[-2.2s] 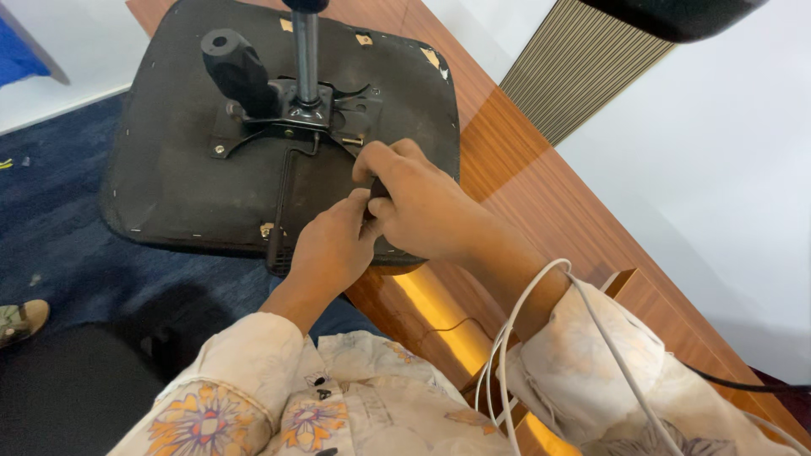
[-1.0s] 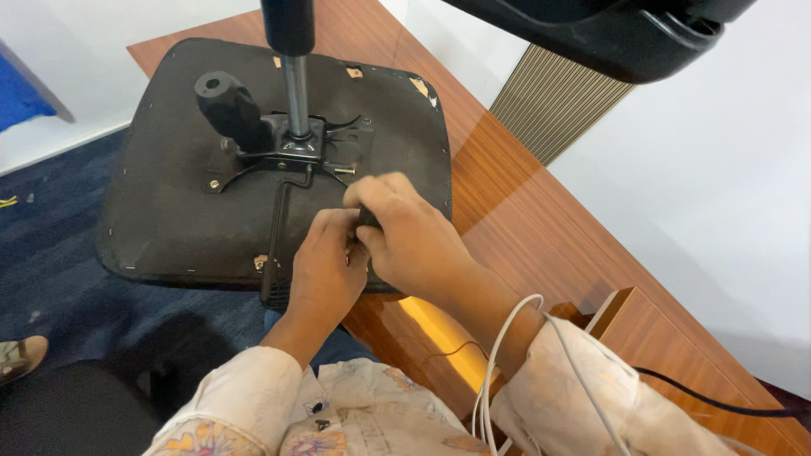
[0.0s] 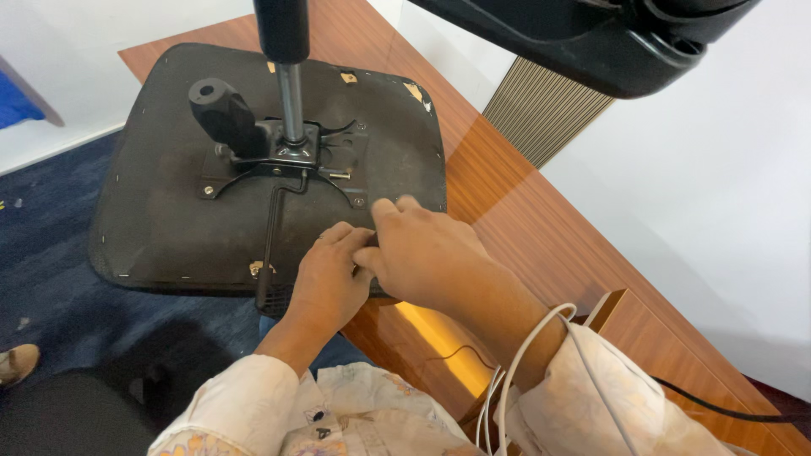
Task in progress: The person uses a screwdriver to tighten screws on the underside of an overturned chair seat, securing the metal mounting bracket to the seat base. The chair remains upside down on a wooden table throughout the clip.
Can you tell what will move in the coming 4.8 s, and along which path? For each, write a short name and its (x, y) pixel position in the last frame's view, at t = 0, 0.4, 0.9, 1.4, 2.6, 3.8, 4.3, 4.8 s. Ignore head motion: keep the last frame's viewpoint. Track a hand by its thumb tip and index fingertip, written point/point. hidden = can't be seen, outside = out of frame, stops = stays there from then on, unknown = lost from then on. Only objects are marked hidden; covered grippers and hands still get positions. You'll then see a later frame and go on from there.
black-handled screwdriver: (373, 239) (353, 256) (364, 247) (379, 256) (385, 258) (373, 251) (383, 244) (362, 247)
left hand: (365, 262)/(373, 242) (370, 251)/(369, 246) (369, 258)/(376, 240) (376, 268)/(383, 250) (379, 271)/(386, 249) (376, 266)/(377, 247) (375, 261)/(377, 237) (373, 260)/(369, 250)
right hand: (362, 256)/(391, 231) (349, 231)/(371, 227) (368, 260)/(376, 233) (364, 274)/(384, 247) (378, 273)/(391, 251) (366, 264)/(382, 243) (364, 264)/(378, 225) (348, 230)/(385, 225)

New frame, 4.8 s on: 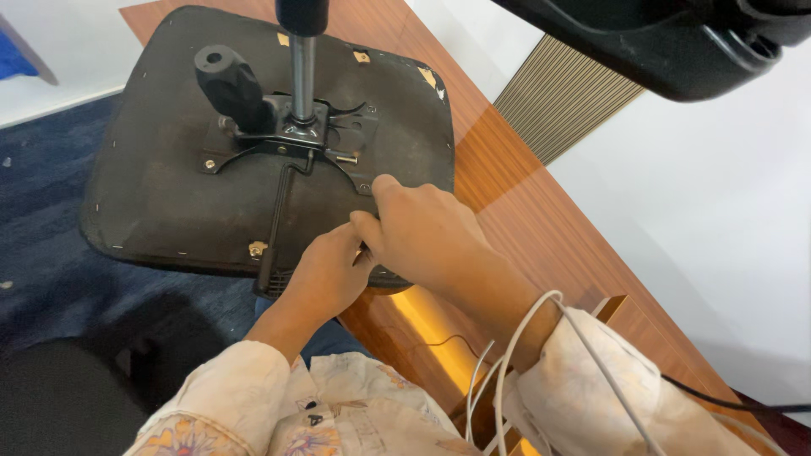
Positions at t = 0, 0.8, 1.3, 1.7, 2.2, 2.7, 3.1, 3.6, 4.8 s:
black-handled screwdriver: (370, 236) (373, 217) (366, 232) (362, 215) (358, 241) (368, 224) stops
right hand: (359, 218)/(395, 215) (359, 220)/(387, 213) (371, 230)/(364, 223) (350, 217)/(377, 214) (368, 265)/(365, 231) (358, 225)/(377, 219) (363, 224)/(394, 230) (390, 248)/(373, 225) (358, 230)/(384, 243)

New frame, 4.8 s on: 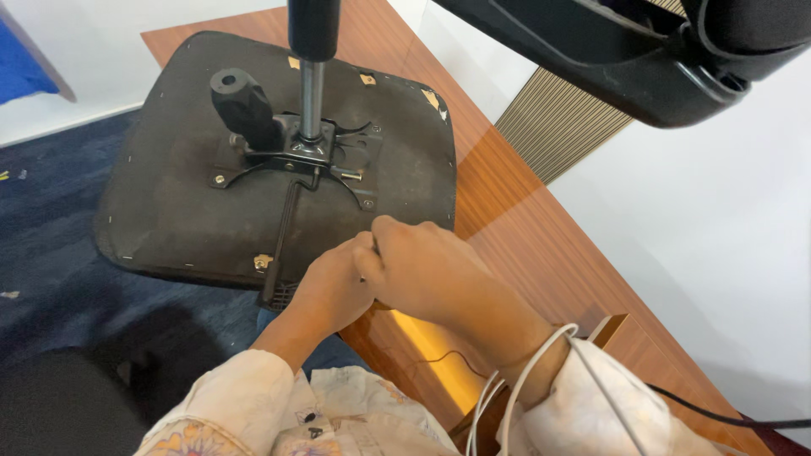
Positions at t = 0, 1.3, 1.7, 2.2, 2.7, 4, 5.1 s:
black-handled screwdriver: (375, 244) (377, 253) (382, 255) (398, 240) (392, 238) (403, 250) (379, 247)
right hand: (362, 245)/(387, 258) (389, 265)/(402, 248) (378, 275)/(374, 233) (371, 244)/(398, 233) (372, 239)/(409, 237) (392, 265)/(391, 227) (371, 266)/(380, 233)

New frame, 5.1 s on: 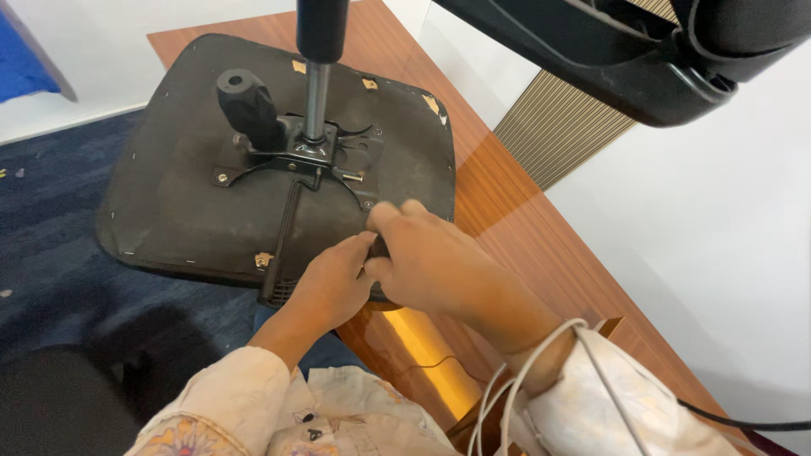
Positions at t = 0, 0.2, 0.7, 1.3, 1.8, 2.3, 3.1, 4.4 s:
black-handled screwdriver: (378, 248) (369, 257) (368, 262) (376, 249) (373, 248) (367, 233) (379, 229) (380, 240)
right hand: (370, 267)/(379, 234) (384, 274)/(384, 249) (383, 286)/(376, 251) (402, 266)/(388, 240) (375, 261)/(376, 232) (354, 232)/(382, 215) (358, 235)/(392, 223) (376, 256)/(397, 238)

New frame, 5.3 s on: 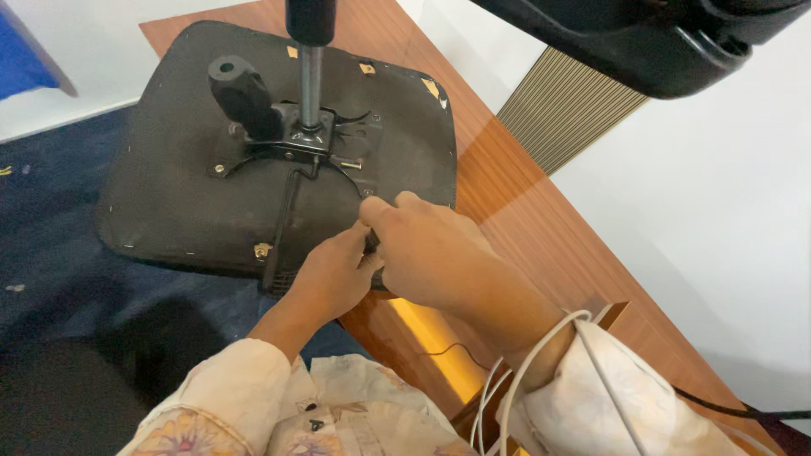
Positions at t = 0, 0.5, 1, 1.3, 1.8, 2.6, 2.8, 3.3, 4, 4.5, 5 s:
black-handled screwdriver: (371, 239) (370, 232) (364, 229) (368, 238) (382, 217) (377, 223) (368, 241) (365, 249) (361, 260) (361, 249) (358, 261)
right hand: (399, 269)/(382, 232) (375, 244)/(392, 227) (365, 238)/(374, 220) (378, 252)/(368, 234) (374, 227)/(380, 204) (365, 229)/(399, 229) (365, 258)/(380, 234) (351, 235)/(378, 240) (364, 230)/(389, 238) (372, 272)/(364, 239) (355, 230)/(381, 225)

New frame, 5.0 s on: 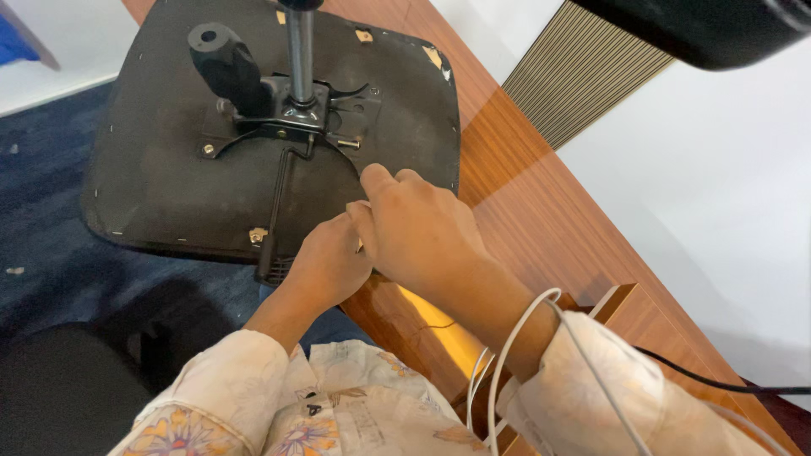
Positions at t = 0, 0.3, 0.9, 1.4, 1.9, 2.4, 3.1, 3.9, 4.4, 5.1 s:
black-handled screwdriver: (360, 243) (373, 215) (372, 200) (378, 195) (368, 204) (360, 231) (386, 214) (388, 198) (408, 198) (359, 228)
left hand: (371, 243)/(373, 224) (377, 235)/(377, 214) (378, 227)/(368, 216) (377, 224)/(373, 205) (375, 230)/(368, 216) (373, 232)/(367, 222) (380, 241)/(372, 226) (375, 240)/(367, 207) (372, 241)/(370, 217) (349, 247)/(348, 236)
right hand: (357, 210)/(383, 205) (375, 229)/(367, 204) (370, 217)/(355, 182) (372, 209)/(374, 181) (356, 191)/(382, 182) (358, 210)/(380, 193) (372, 216)/(405, 207) (384, 206)/(386, 169) (412, 211)/(410, 167) (358, 246)/(349, 208)

